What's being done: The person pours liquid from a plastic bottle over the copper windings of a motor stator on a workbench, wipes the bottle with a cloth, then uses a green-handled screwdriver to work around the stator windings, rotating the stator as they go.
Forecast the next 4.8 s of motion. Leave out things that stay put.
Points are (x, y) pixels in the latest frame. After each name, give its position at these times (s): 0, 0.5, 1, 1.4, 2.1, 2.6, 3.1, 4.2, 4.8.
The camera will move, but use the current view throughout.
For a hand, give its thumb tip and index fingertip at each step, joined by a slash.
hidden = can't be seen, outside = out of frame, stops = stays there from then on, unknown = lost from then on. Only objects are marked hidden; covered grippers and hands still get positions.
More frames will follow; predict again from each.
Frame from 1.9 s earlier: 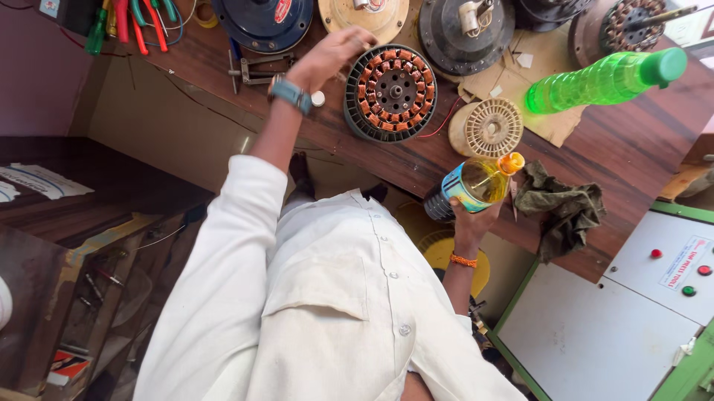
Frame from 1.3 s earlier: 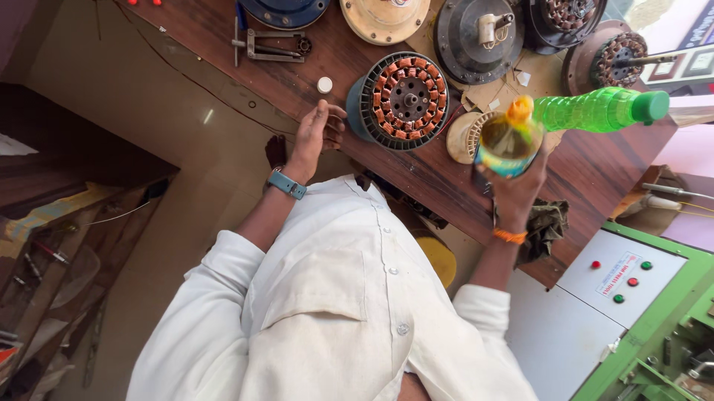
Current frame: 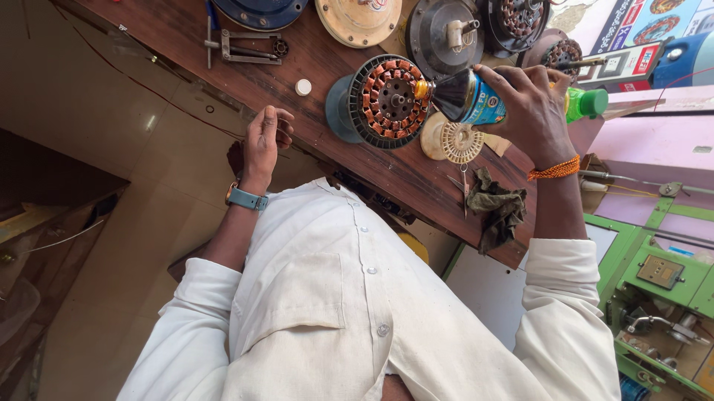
plastic bottle with blue label and orange spout: (477, 97) (473, 131) (474, 138) (482, 120) (479, 84) (481, 112) (437, 181) (477, 85) (483, 127)
left hand: (268, 108)/(290, 121) (281, 111)/(301, 125) (286, 114)/(303, 128) (292, 116)/(308, 130) (288, 116)/(305, 129) (280, 121)/(297, 131) (334, 110)/(347, 124) (289, 115)/(305, 128) (316, 115)/(326, 127)
right hand: (472, 132)/(478, 73) (472, 164)/(471, 104) (463, 169)/(470, 113) (474, 146)/(486, 97) (474, 119)/(477, 61) (475, 146)/(482, 81) (422, 204)/(454, 157) (474, 118)/(480, 61) (477, 158)/(487, 104)

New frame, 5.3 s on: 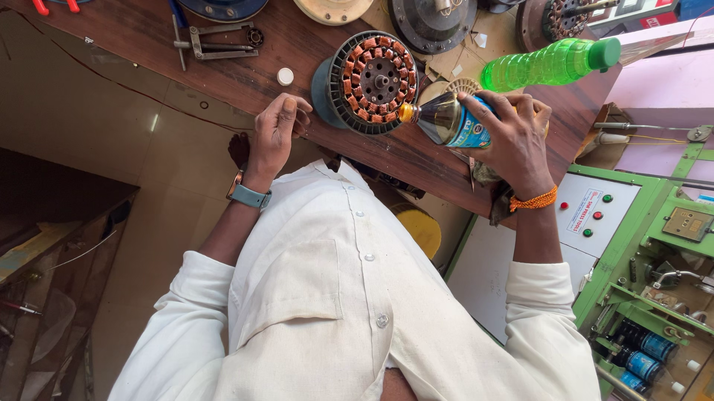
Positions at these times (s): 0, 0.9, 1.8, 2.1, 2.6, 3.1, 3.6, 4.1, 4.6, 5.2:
plastic bottle with blue label and orange spout: (463, 120) (472, 107) (479, 66) (474, 46) (457, 19) (457, 130) (457, 134) (454, 132) (427, 139) (429, 163)
left hand: (293, 101)/(308, 112) (294, 97)/(310, 107) (295, 94)/(310, 103) (294, 94)/(308, 103) (290, 95)/(305, 103) (292, 101)/(306, 110) (315, 106)/(325, 117) (272, 103)/(291, 114) (257, 100)/(278, 111) (242, 103)/(267, 116)
right hand: (456, 153)/(462, 97) (466, 134)/(475, 81) (473, 97)/(482, 43) (470, 79)/(475, 19) (461, 57)/outside (449, 163)/(464, 99) (443, 167)/(475, 108) (446, 167)/(462, 107) (421, 171)/(427, 115) (414, 192)/(437, 136)

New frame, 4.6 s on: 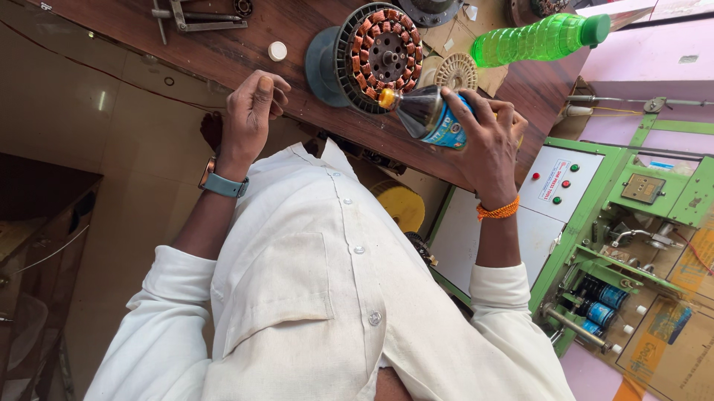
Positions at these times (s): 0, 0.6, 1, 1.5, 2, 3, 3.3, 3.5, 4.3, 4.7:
plastic bottle with blue label and orange spout: (441, 117) (439, 142) (429, 158) (456, 173) (478, 108) (482, 81) (482, 66) (472, 94) (434, 146) (404, 133)
left hand: (269, 78)/(286, 90) (252, 81)/(274, 95) (326, 0)/(336, 13) (316, 83)/(326, 96) (237, 61)/(267, 77) (216, 50)/(256, 65) (215, 56)/(256, 69) (205, 60)/(249, 73) (243, 23)/(277, 44) (313, 25)/(327, 47)
right hand: (433, 150)/(444, 92) (423, 171)/(450, 114) (416, 176)/(452, 141) (428, 183)/(486, 158) (457, 137)/(492, 85) (476, 113)/(487, 59) (480, 99)/(489, 43) (463, 125)/(480, 63) (410, 146)/(463, 149) (384, 141)/(428, 130)

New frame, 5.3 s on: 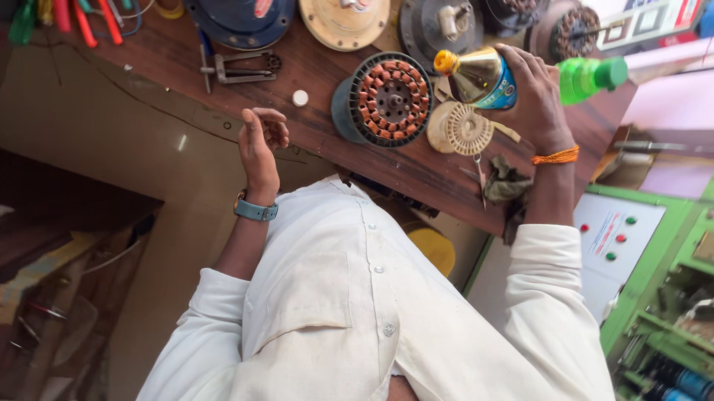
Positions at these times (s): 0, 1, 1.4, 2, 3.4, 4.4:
plastic bottle with blue label and orange spout: (489, 79) (480, 78) (465, 141) (429, 180) (477, 283) (515, 243)
dark olive cloth rag: (508, 189) (508, 189) (508, 189) (508, 189) (508, 189) (519, 208)
left hand: (244, 113)/(280, 123) (220, 116)/(259, 121) (240, 110)/(271, 116) (293, 100)/(303, 86) (502, 167)/(514, 160) (531, 211)/(529, 206)
right hand: (478, 114)/(499, 44) (487, 112)/(485, 43) (467, 173)/(470, 110) (415, 196)/(451, 162) (473, 289)/(490, 284) (506, 254)/(538, 231)

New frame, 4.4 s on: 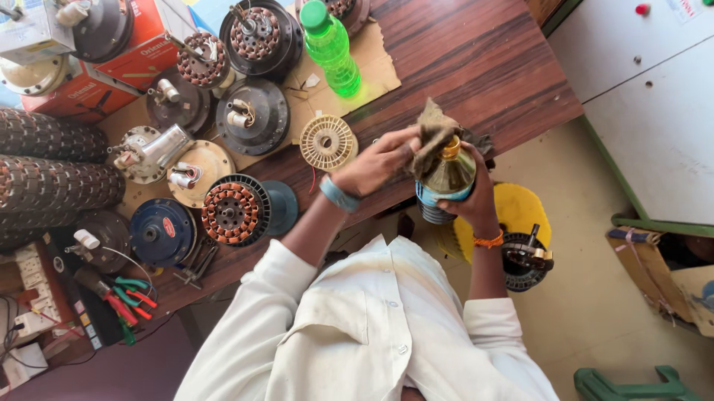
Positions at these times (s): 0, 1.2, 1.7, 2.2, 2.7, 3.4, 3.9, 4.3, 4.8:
plastic bottle with blue label and orange spout: (444, 180) (431, 119) (458, 119) (477, 180) (455, 157) (454, 173) (457, 166) (434, 147) (444, 131)
dark olive cloth rag: (435, 139) (500, 116) (545, 100) (547, 151) (527, 130) (498, 142) (525, 116) (460, 106) (467, 85)
left hand: (415, 147)/(429, 136) (493, 131)/(497, 113) (533, 129)/(530, 94) (529, 135)/(561, 148) (511, 123)/(531, 79) (481, 136)/(515, 108) (497, 115)/(514, 84) (438, 113)/(435, 76) (459, 92)/(445, 68)
right hand: (435, 203)/(463, 142) (440, 142)/(459, 113) (488, 100)/(511, 75) (481, 145)/(516, 108) (462, 158)/(509, 106) (466, 163)/(502, 99) (465, 159)/(493, 91) (419, 156)/(445, 96) (415, 122)/(452, 78)

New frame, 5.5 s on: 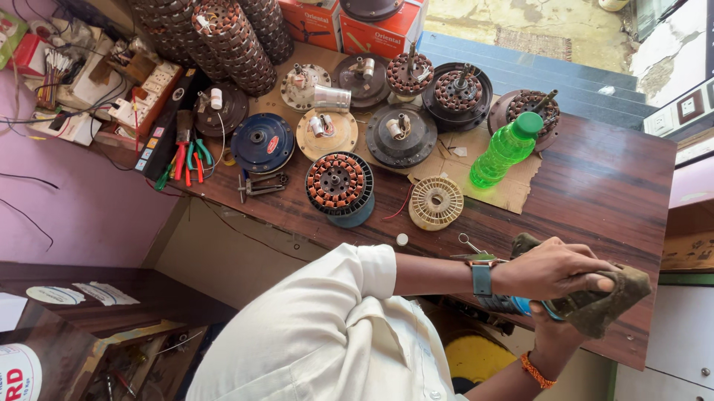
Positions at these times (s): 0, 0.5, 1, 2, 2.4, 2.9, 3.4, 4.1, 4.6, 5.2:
plastic bottle with blue label and orange spout: (541, 301) (522, 291) (506, 312) (453, 294) (450, 290) (453, 290) (451, 271) (467, 274) (349, 25) (270, 12)
small white bottle cap: (402, 238) hidden hidden (398, 246) (445, 273) (476, 279) (483, 280) (491, 282) hidden hidden
dark olive cloth rag: (605, 296) (587, 292) (513, 227) stops
left hand: (597, 284)/(615, 270) (597, 291)/(610, 286) (534, 165)/(520, 158) (377, 266)/(398, 260) (435, 281)/(446, 260) (464, 283)/(461, 269) (478, 294)/(472, 288) (414, 282)/(428, 267) (237, 188)/(239, 177) (153, 215)/(156, 206)
right hand: (536, 305)/(605, 285) (503, 311)/(566, 277) (489, 319)/(543, 301) (431, 298)/(493, 304) (421, 288)/(481, 293) (425, 281)/(480, 279) (443, 295)/(471, 285) (444, 285)/(481, 271) (352, 59)/outside (255, 10)/outside

